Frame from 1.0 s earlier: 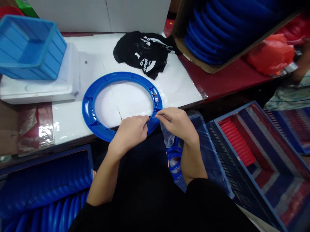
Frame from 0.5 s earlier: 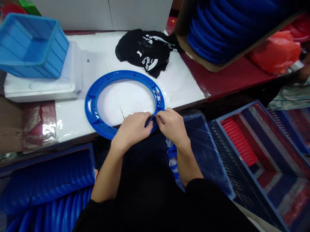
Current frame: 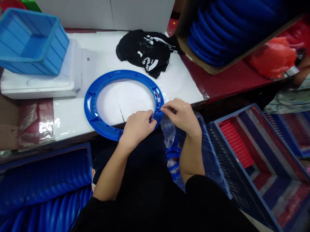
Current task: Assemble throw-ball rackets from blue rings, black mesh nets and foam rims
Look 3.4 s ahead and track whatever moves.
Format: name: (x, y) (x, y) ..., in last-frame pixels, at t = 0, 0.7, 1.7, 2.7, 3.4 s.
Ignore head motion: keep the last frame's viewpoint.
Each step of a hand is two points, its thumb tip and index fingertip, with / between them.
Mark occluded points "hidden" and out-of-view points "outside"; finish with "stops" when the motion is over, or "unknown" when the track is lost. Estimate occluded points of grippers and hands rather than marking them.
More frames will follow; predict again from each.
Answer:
right hand: (161, 109)/(161, 111) (157, 110)/(159, 113) (159, 110)/(159, 115) (159, 103)/(156, 106) (161, 111)/(159, 101)

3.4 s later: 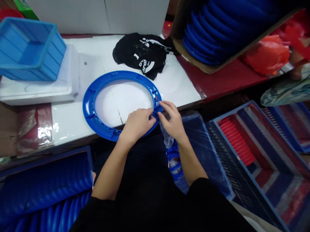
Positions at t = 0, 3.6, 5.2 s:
blue plastic ring: (123, 106) (133, 103) (133, 103)
black mesh net with white logo: (141, 56) (141, 56) (138, 65)
left hand: (151, 116)/(151, 119) (89, 155)/(90, 159) (130, 75)/(124, 55)
right hand: (159, 113)/(156, 102) (153, 132)/(153, 134) unknown

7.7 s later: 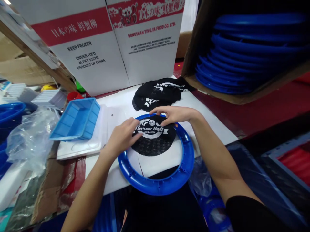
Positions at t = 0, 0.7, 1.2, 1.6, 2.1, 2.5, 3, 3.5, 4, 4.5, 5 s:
blue plastic ring: (155, 153) (154, 152) (150, 152) (147, 153) (147, 155) (146, 154) (141, 151) (138, 148) stops
black mesh net with white logo: (153, 135) (157, 152) (151, 152) (149, 153) (148, 154) (149, 152) (146, 151) (143, 151) stops
left hand: (140, 134)/(138, 126) (156, 146)/(155, 144) (146, 141)/(142, 132) (143, 138)/(140, 138) (136, 135)/(138, 136) (146, 137)/(146, 135) (156, 174)/(166, 164) (165, 146)/(165, 147) (166, 143)/(168, 146) (166, 149)/(167, 153) (165, 140)/(165, 142)
right hand: (161, 126)/(149, 115) (163, 137)/(165, 132) (164, 128)/(163, 119) (157, 126)/(154, 123) (153, 123)/(151, 123) (153, 125)/(150, 123) (154, 126)/(152, 122) (153, 126)/(153, 121) (156, 127)/(157, 123) (156, 126)/(158, 126) (155, 126)/(157, 126)

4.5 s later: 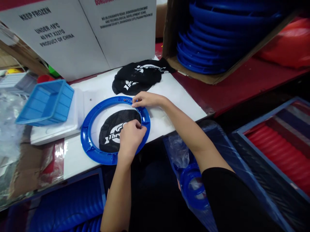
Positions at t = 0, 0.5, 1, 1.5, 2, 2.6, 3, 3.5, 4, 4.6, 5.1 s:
blue plastic ring: (115, 130) (115, 130) (115, 130) (114, 131) (115, 132) (115, 132) (115, 133) (115, 133) (115, 133) (110, 133) (132, 143)
left hand: (142, 128)/(142, 131) (142, 120)/(142, 122) (143, 120)/(141, 121) (141, 122)/(142, 123) (141, 125)/(141, 115) (141, 125)/(141, 114) (140, 125)/(142, 120) (140, 125)/(142, 123) (140, 125)/(142, 122) (126, 122)/(124, 118) (101, 110)/(100, 110)
right hand: (132, 107)/(135, 108) (132, 107)/(135, 108) (132, 107)/(136, 108) (131, 108)/(134, 108) (131, 110)/(134, 109) (130, 109)/(132, 107) (129, 107)/(131, 107) (127, 107)/(131, 106) (133, 106)/(131, 108) (131, 109)/(130, 110) (135, 102)/(137, 102)

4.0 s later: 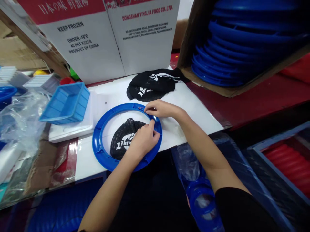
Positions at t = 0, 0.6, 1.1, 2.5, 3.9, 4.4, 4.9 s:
blue plastic ring: (127, 138) (123, 137) (144, 150) stops
black mesh net with white logo: (129, 139) (130, 140) (129, 134) (130, 129) (142, 140) stops
left hand: (153, 132)/(155, 129) (141, 128)/(137, 123) (119, 114)/(118, 114) (126, 113)/(119, 118) (136, 128)/(134, 125) (134, 129)/(136, 128) (130, 126)/(137, 125)
right hand: (147, 112)/(144, 114) (145, 115)/(144, 116) (150, 109)/(151, 109) (141, 111)/(147, 116) (146, 123)/(151, 126) (147, 124)/(149, 123) (144, 127)/(147, 127)

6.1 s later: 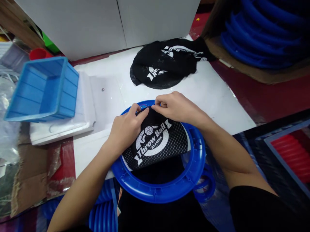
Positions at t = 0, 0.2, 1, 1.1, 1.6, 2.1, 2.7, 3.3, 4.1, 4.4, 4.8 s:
blue plastic ring: (158, 151) (158, 150) (158, 151) (158, 151) (157, 148) (151, 141) (144, 124) (145, 129) (147, 121) stops
black mesh net with white logo: (153, 140) (153, 139) (152, 139) (152, 139) (153, 137) (150, 138) (141, 119) (142, 127) (144, 124) (144, 123) (144, 126)
left hand: (137, 117)/(147, 109) (136, 117)/(147, 109) (138, 115)/(145, 110) (136, 115)/(145, 110) (145, 134)/(147, 127) (147, 158)/(154, 157) (144, 139)/(146, 140) (146, 155)/(150, 151) (144, 159)/(154, 158) (144, 159)/(154, 159) (129, 143)/(132, 136)
right hand: (153, 107)/(158, 112) (153, 106)/(157, 111) (154, 107)/(158, 109) (153, 108)/(158, 110) (168, 110)/(168, 110) (183, 180)/(170, 180) (153, 140)/(150, 132) (158, 149)/(151, 149) (163, 157)/(156, 160) (163, 156)/(158, 161) (161, 161)/(156, 162)

